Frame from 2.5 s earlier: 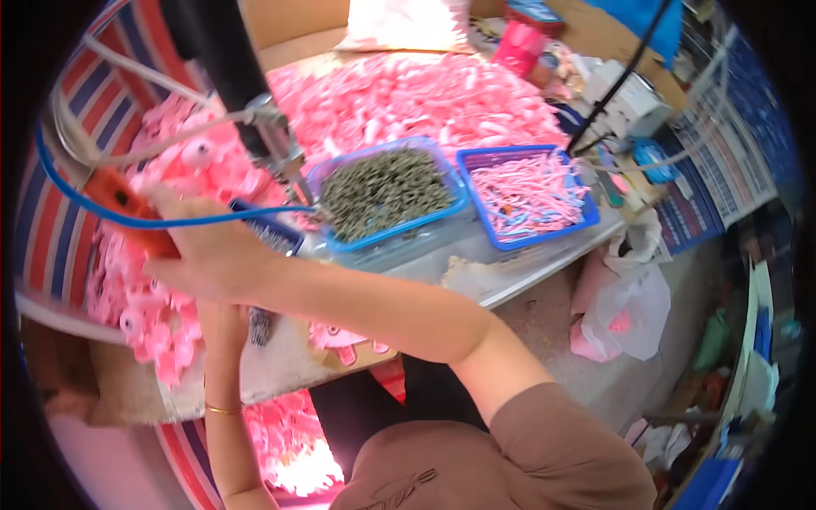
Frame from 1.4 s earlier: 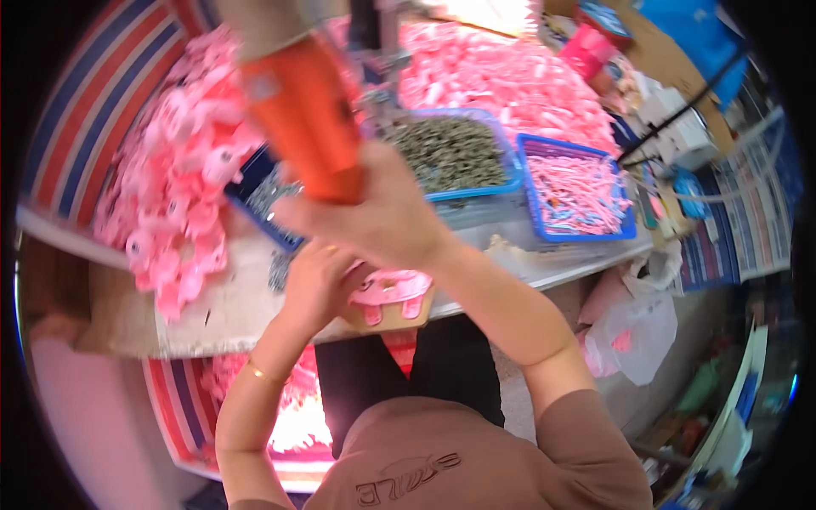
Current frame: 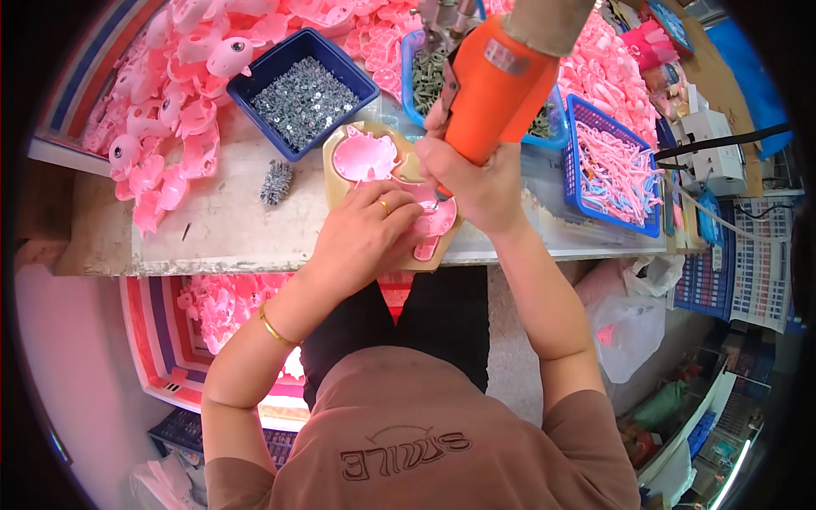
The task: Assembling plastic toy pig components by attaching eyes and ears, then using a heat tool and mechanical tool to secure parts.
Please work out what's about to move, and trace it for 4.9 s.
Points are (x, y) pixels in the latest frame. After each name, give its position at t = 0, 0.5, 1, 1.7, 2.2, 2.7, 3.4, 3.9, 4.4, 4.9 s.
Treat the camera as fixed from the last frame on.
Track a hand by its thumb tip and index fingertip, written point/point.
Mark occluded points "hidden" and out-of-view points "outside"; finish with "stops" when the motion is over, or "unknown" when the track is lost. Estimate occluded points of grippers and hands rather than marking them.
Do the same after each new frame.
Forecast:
orange electric screwdriver: (500, 79) (457, 51) hidden hidden hidden hidden hidden hidden hidden hidden
black auto-feed screwdriver with blue hose: (444, 19) (444, 19) (444, 19) (489, 41) (498, 6) outside stops
pink toy body half-shell: (402, 191) (399, 186) (400, 193) (410, 197) (399, 191) (230, 315) hidden hidden hidden hidden
pink toy leg piece: hidden hidden hidden hidden hidden hidden (519, 42) (479, 195) (460, 208) (461, 209)
left hand: (411, 237)/(415, 215) (410, 234)/(415, 207) (375, 243)/(381, 219) (391, 247)/(395, 212) (384, 245)/(389, 217) (216, 354)/(204, 323) (389, 277)/(407, 237) (453, 244)/(474, 216) (425, 253)/(445, 228) (422, 252)/(443, 233)
right hand: (419, 148)/(429, 109) (391, 134)/(403, 79) unknown

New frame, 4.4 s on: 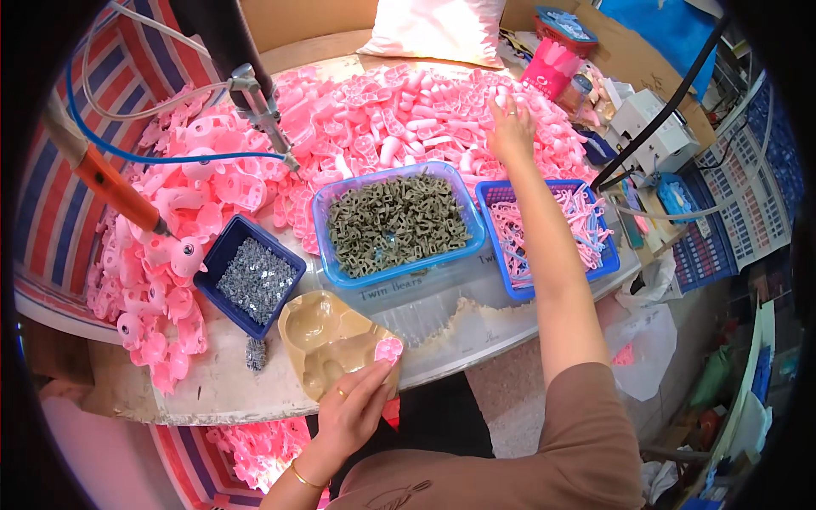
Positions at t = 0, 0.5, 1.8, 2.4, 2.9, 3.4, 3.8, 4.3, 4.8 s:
pink toy leg piece: (388, 352) (393, 350) (405, 354) (400, 356) (377, 364) (375, 359) (376, 370) (377, 383) (377, 383)
pink toy leg piece: hidden hidden hidden hidden hidden (476, 139) (369, 362) (330, 384) (331, 383)
left hand: (382, 386)/(387, 366) (380, 385)/(388, 369) (388, 389)/(398, 373) (386, 397)/(396, 379) (370, 401)/(378, 386) (379, 400)/(385, 380) (383, 410)/(393, 392) (232, 361)/(218, 342) (173, 296)/(169, 289)
right hand: (486, 132)/(492, 105) (461, 130)/(470, 128) (465, 157)/(448, 144) (487, 115)/(494, 109) (500, 132)/(484, 114) (474, 142)/(473, 133) (368, 348)/(367, 329) (344, 358)/(343, 341) (352, 368)/(351, 359)

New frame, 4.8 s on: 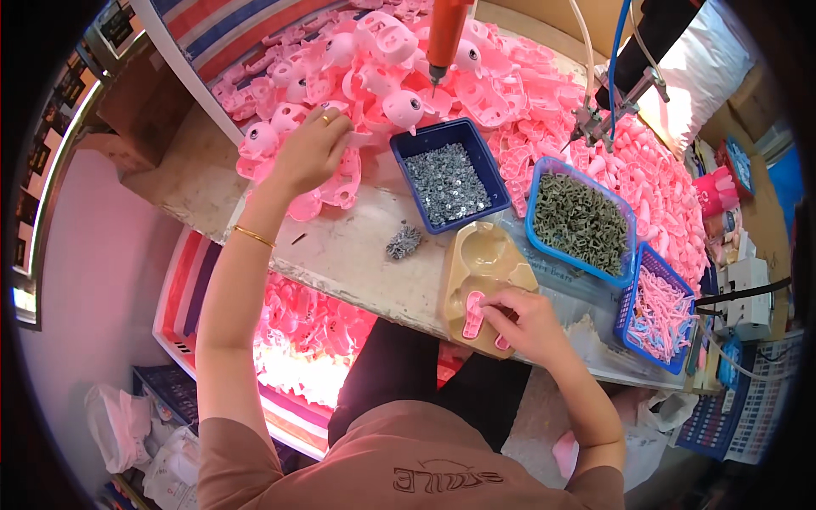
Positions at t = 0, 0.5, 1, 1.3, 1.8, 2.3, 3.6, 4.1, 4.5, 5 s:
pink toy body half-shell: hidden hidden (341, 172) (470, 272) (500, 289) (493, 289) (501, 290) (504, 274) stops
small olive-gray plastic connector: hidden hidden hidden hidden hidden hidden (591, 234) (512, 291) stops
left hand: (349, 137)/(347, 129) (382, 52)/(416, 33) (330, 183)/(359, 135) (495, 333)/(523, 324) (494, 347)/(523, 317) (465, 329)/(476, 267) (498, 321)/(516, 280) (535, 281)/(531, 281) (527, 293)/(525, 290) (521, 287)/(523, 290)
right hand: (486, 312)/(485, 305) (468, 313)/(466, 305) (493, 308)/(491, 301) (546, 295)/(544, 286) (543, 324)/(552, 294) (511, 336)/(522, 291) (595, 238)/(588, 240) (568, 301)/(569, 283) (634, 286)/(640, 286) (607, 300)/(606, 290)

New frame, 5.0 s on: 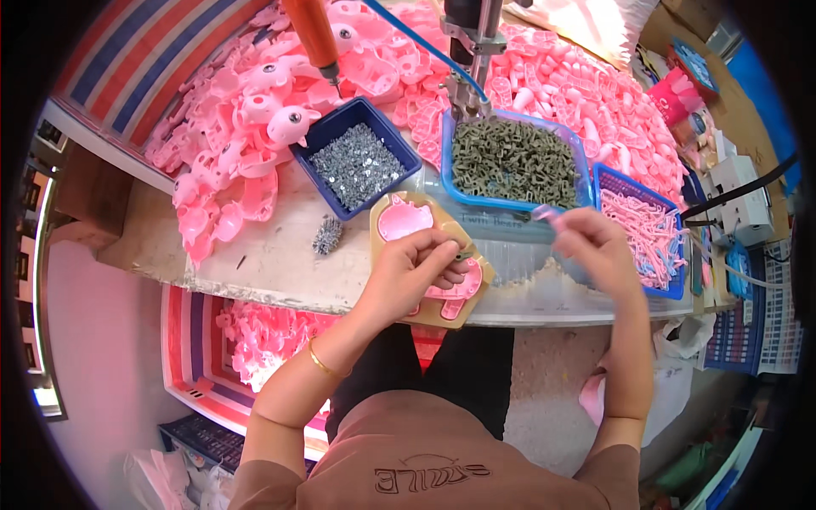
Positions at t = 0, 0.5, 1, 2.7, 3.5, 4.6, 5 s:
orange electric screwdriver: (310, 28) (310, 28) (310, 28) (310, 28) (339, 43) (435, 81) (451, 112)
pink toy body half-shell: (421, 236) (421, 236) (421, 236) (424, 254) (419, 262) stops
small olive-gray plastic connector: (458, 255) (449, 266) (444, 279) (411, 269) stops
thin pink plastic link rod: (548, 215) (465, 268) (461, 281) (433, 270) stops
left hand: (451, 246)/(460, 249) (445, 251)/(453, 257) (439, 263)/(445, 280) (401, 294)/(410, 274) (358, 190)/(354, 179) (389, 213)/(388, 202) (418, 255)/(415, 245)
right hand: (565, 235)/(562, 224) (479, 279)/(480, 271) (463, 294)/(458, 276) (454, 276)/(463, 271) (282, 51)/outside (363, 149)/(368, 111) (368, 166)/(373, 138)

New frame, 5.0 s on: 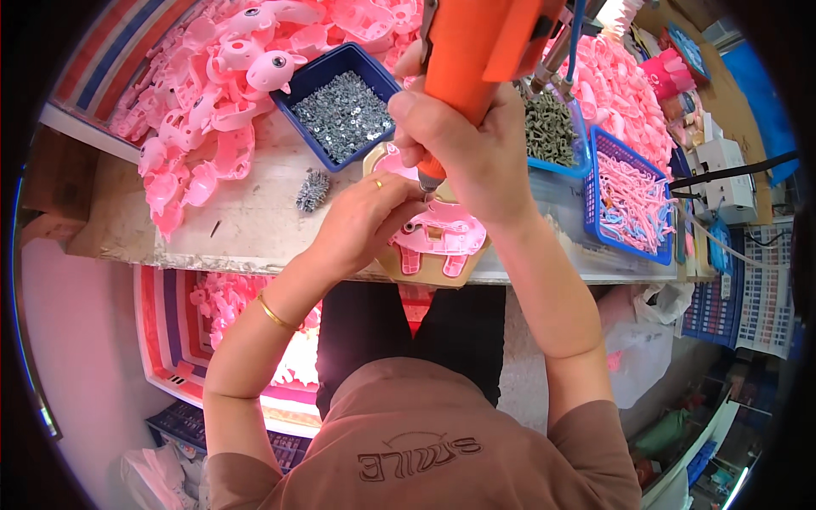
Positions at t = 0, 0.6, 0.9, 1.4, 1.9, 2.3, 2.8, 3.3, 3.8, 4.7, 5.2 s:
orange electric screwdriver: (474, 57) (547, 100) (539, 110) (515, 108) (297, 34) stops
black auto-feed screwdriver with blue hose: (571, 32) (571, 32) (571, 32) (571, 32) (571, 32) (519, 20) (527, 78) (494, 85) outside stops
pink toy body half-shell: (427, 223) (432, 204) (432, 205) (434, 207) (425, 214) (431, 211) (437, 221) (434, 217) (319, 263) hidden hidden
left hand: (421, 210)/(418, 199) (446, 249)/(446, 230) (440, 250)/(446, 232) (439, 249)/(448, 229) (401, 257)/(406, 238) (414, 263)/(429, 230) (423, 263)/(430, 229) (417, 263)/(422, 236) (282, 314)/(280, 305) (425, 299)/(448, 268) (476, 253)/(499, 223)
right hand: (395, 100)/(395, 72) (474, 155)/(474, 123) (465, 167)/(468, 135) (454, 162)/(460, 130) outside outside (463, 26)/outside (457, 42)/(476, 39) (602, 45)/(602, 43) (605, 112)/(606, 96) (520, 215)/(501, 196)

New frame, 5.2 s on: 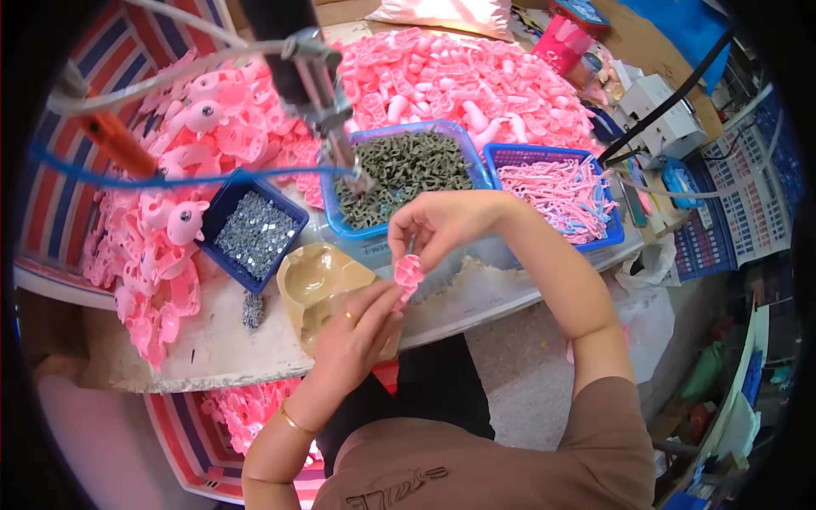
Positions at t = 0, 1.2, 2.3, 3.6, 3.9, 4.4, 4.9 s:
pink toy leg piece: (408, 275) (372, 323) (376, 341) stops
pink toy leg piece: hidden (382, 283) (344, 333) (339, 345) stops
pink toy body half-shell: hidden hidden (182, 171) (343, 283) (334, 306) (349, 300) (347, 302)
left hand: (397, 323)/(402, 293) (381, 367)/(390, 345) (194, 167)/(171, 148) (243, 299)/(275, 285) (324, 337)/(292, 294) (359, 343)/(343, 294) (363, 341)/(340, 290)
right hand: (421, 277)/(399, 265) (381, 268)/(373, 252) (356, 322)/(353, 313) (382, 287)/(372, 274) (377, 295)/(369, 266) (397, 326)/(373, 289) (392, 323)/(371, 290)

